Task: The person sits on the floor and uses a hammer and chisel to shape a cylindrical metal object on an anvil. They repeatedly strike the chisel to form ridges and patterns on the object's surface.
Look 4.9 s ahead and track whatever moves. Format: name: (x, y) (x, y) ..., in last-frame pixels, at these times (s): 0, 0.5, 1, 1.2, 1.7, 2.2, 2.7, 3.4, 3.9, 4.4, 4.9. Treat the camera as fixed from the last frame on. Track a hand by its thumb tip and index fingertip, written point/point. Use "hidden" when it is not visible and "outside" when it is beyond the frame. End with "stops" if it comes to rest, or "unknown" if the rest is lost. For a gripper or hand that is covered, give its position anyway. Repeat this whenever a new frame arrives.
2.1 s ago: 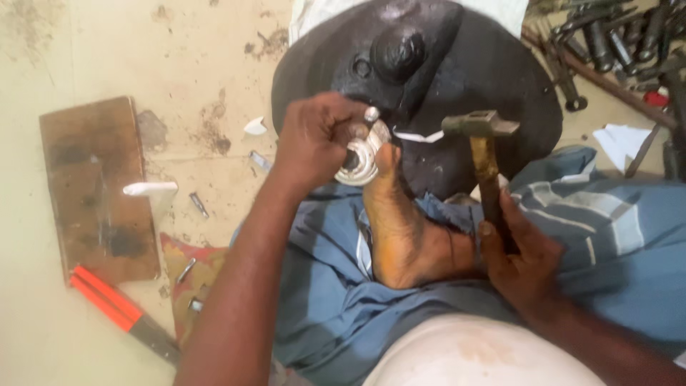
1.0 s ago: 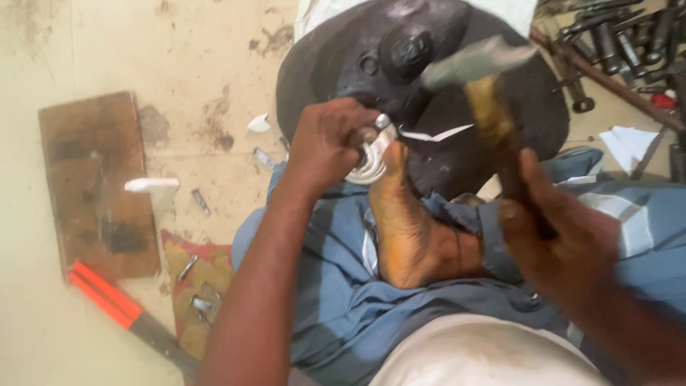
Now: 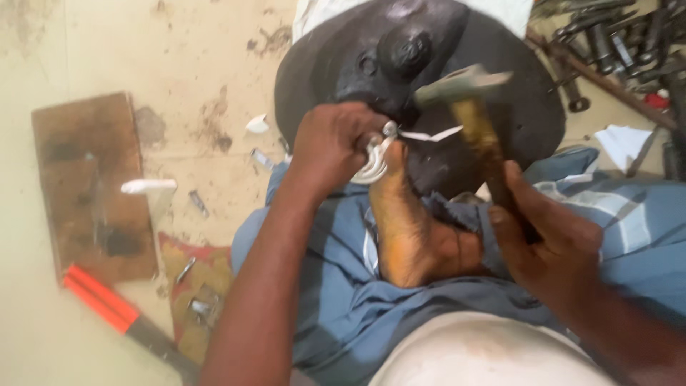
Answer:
wooden-handled hammer: (490, 163) (465, 187) (470, 167) (427, 165) (384, 110) (363, 103) (490, 124) (476, 114) (460, 114) (532, 52) (468, 135)
ridged silver metal cylinder: (370, 159) (370, 159) (377, 152) (382, 159) (383, 148) (384, 142) stops
small steel chisel: (387, 133) (394, 140) (348, 105) (358, 114) (343, 153) (345, 136) (322, 112) (365, 98) (372, 97) (379, 97) (378, 102)
left hand: (368, 142)/(389, 127) (380, 142)/(392, 133) (349, 108)/(356, 106) (364, 118)/(368, 121) (350, 150)/(358, 136) (357, 140)/(362, 134) (336, 123)/(328, 105) (366, 110)/(367, 96) (376, 105)/(373, 91) (371, 110)/(376, 93) (377, 103)/(385, 89)
right hand: (493, 203)/(508, 158) (476, 230)/(481, 194) (457, 221)/(462, 200) (420, 213)/(428, 186) (387, 154)/(394, 107) (394, 140)/(377, 100) (492, 167)/(500, 138) (511, 169)/(505, 116) (515, 147)/(506, 104) (537, 134)/(546, 83) (498, 180)/(504, 129)

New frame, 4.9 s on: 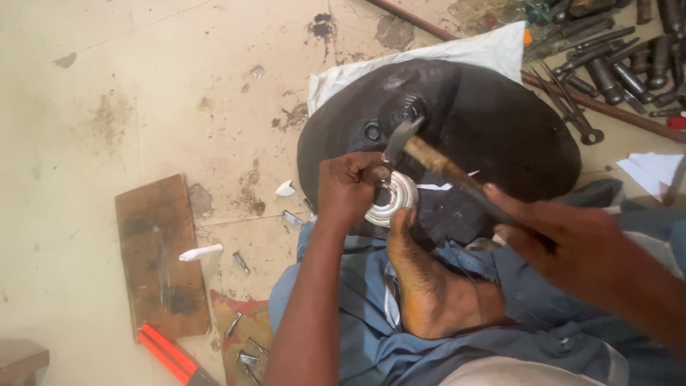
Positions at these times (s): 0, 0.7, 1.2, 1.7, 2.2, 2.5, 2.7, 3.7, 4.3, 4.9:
wooden-handled hammer: (472, 189) (479, 190) (558, 159) (507, 208) (505, 192) (494, 162) (563, 118) (526, 168) (524, 199) (474, 186)
small steel chisel: (385, 165) (391, 167) (397, 164) (402, 163) (377, 154) (384, 160) (388, 160) (394, 166) (387, 165) (393, 169)
left hand: (384, 166)/(390, 153) (386, 170)/(393, 157) (386, 172)/(394, 160) (388, 171)/(405, 158) (387, 163)/(375, 150) (392, 167)/(383, 155) (392, 169)/(385, 156) (395, 177)/(393, 163) (388, 172)/(386, 157) (386, 179)/(392, 157)
right hand: (509, 231)/(506, 180) (517, 246)/(510, 196) (541, 246)/(547, 197) (521, 264)/(536, 217) (519, 243)/(524, 186) (520, 213)/(522, 157) (527, 204)/(526, 152) (536, 228)/(543, 185) (541, 248)/(547, 201) (508, 240)/(502, 200)

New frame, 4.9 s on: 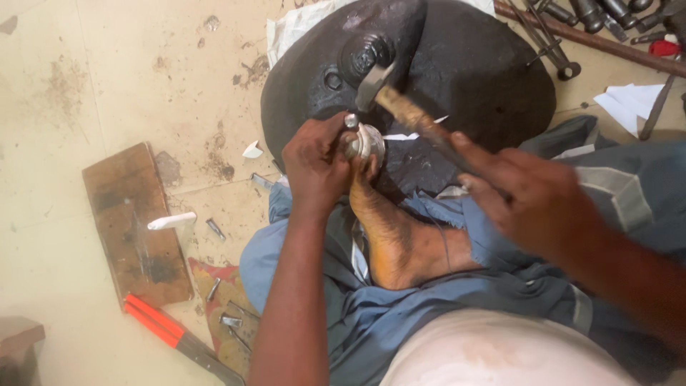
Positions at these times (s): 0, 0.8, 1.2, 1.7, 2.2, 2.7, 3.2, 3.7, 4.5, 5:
wooden-handled hammer: (437, 137) (521, 137) (492, 164) (498, 167) (451, 184) (460, 181) (465, 163) (475, 70) (456, 144) (472, 143)
small steel chisel: (350, 124) (354, 128) (358, 135) (360, 140) (360, 156) (344, 153) (326, 113) (344, 116) (344, 124) (346, 128)
left hand: (345, 136)/(348, 111) (348, 141)/(351, 122) (354, 146)/(357, 125) (352, 149)/(358, 133) (347, 149)/(362, 138) (336, 152)/(344, 136) (333, 120)/(325, 107) (343, 125)/(341, 109) (348, 124)/(353, 109) (341, 136)/(345, 121)
right hand: (473, 192)/(466, 150) (498, 195)/(508, 157) (489, 205)/(496, 180) (499, 211)/(504, 183) (480, 222)/(475, 208) (487, 219)/(491, 189) (484, 204)/(485, 163) (488, 145)/(484, 119) (486, 198)/(479, 145) (498, 193)/(496, 143)

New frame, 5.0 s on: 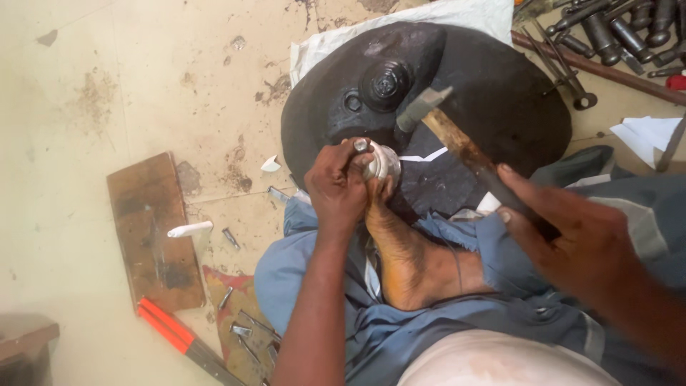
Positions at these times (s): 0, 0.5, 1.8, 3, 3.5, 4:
wooden-handled hammer: (485, 169) (447, 166) (479, 172) (468, 180) (447, 191) (502, 177)
small steel chisel: (360, 149) (349, 155) (363, 152) (364, 160) (361, 167) (347, 150)
right hand: (510, 219)/(509, 171) (481, 221)/(468, 170) (510, 220)/(503, 180) (500, 232)/(491, 192) (501, 250)/(482, 207) (518, 224)/(522, 180)

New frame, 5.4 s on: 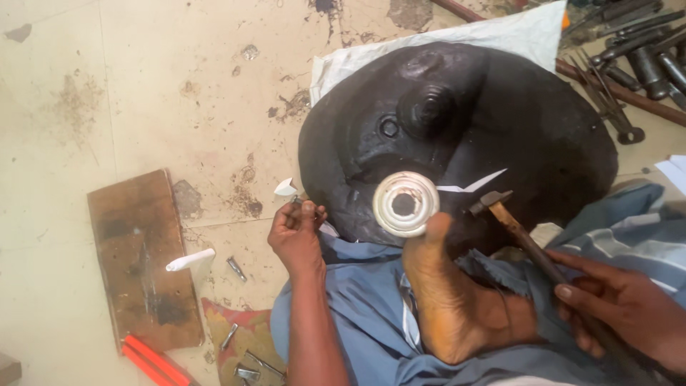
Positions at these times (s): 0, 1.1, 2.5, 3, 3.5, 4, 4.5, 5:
wooden-handled hammer: (539, 259) (589, 193) (495, 225) (553, 242) (520, 229) (497, 222) (499, 218) (488, 209)
small steel chisel: (297, 203) (399, 174) (400, 185) (406, 178) (400, 189) (399, 182) (397, 180) (393, 174)
left hand: (308, 204)/(305, 204) (394, 182)/(401, 167) (394, 184)/(402, 167) (390, 190)/(395, 176) (395, 189)/(403, 177) (401, 181)/(404, 169) (401, 179)/(398, 170) (395, 178)/(391, 170)
right hand: (562, 290)/(553, 259) (600, 278)/(607, 208) (556, 296)/(527, 242) (573, 298)/(578, 253) (570, 303)/(572, 269) (560, 294)/(546, 248) (559, 293)/(545, 241) (557, 265)/(554, 255)

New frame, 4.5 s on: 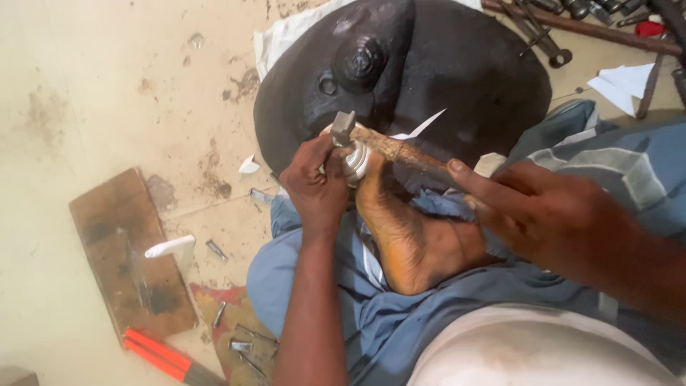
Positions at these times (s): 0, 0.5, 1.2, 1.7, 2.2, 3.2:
wooden-handled hammer: (427, 163) (422, 158) (486, 167) (494, 202) (483, 198) (489, 184)
ridged silver metal cylinder: (350, 155) (350, 155) (350, 155) (364, 146) (367, 148) (348, 160)
small steel chisel: (338, 145) (334, 140) (237, 162) (326, 107) (322, 110) (291, 164)
left hand: (341, 143)/(337, 135) (337, 144)/(332, 137) (241, 157)/(237, 150) (327, 109)/(333, 113) (320, 111)/(331, 120) (295, 166)/(292, 158)
right hand: (487, 223)/(468, 176) (490, 201)/(483, 190) (507, 205)/(501, 176) (503, 220)/(488, 191) (508, 220)/(492, 195) (512, 188)/(507, 176)

